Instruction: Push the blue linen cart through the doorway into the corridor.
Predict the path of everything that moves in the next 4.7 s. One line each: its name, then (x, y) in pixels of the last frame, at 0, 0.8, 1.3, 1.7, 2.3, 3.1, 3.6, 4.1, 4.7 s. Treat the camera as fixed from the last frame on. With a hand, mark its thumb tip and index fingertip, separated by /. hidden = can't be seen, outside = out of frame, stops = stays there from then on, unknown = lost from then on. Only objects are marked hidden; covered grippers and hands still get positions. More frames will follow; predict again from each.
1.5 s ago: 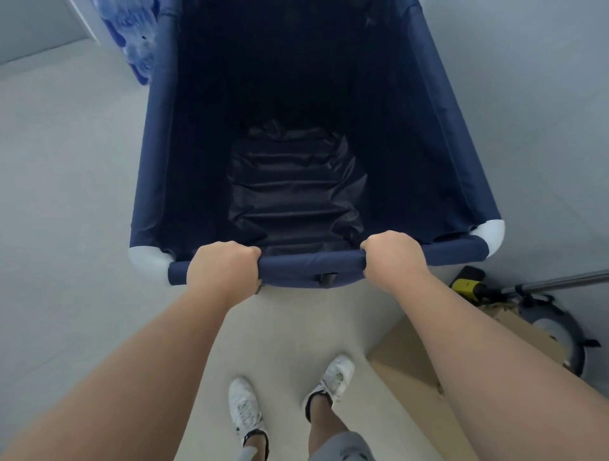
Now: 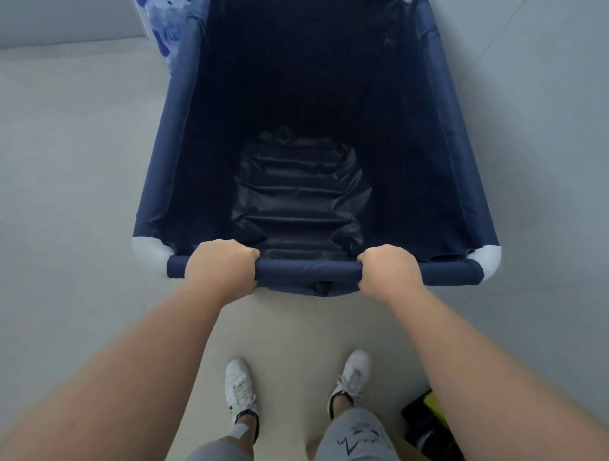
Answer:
navy blue linen cart: (309, 133) (376, 137) (396, 145) (402, 155) (412, 132) (413, 130) (394, 114) (388, 112) (385, 106)
left hand: (247, 271)/(246, 269) (344, 283)/(339, 281) (387, 298)/(385, 298) (380, 306)/(373, 303) (394, 280)/(388, 279) (391, 274)/(382, 241) (376, 256)/(372, 250) (368, 251)/(363, 247) (366, 242)/(361, 236)
right hand: (368, 275)/(364, 273) (446, 260)/(442, 259) (486, 265)/(478, 264) (478, 275)/(468, 273) (482, 245)/(473, 244) (464, 254)/(464, 245) (450, 238)/(452, 230) (443, 241)/(443, 229) (439, 231)/(439, 221)

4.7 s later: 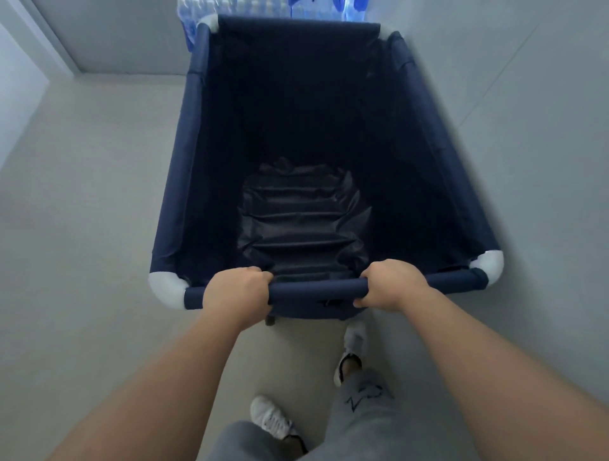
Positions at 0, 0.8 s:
navy blue linen cart: (312, 162) (318, 143)
left hand: (269, 295)/(267, 288) (261, 175)/(272, 174)
right hand: (355, 301)/(363, 290) (355, 290)/(364, 275)

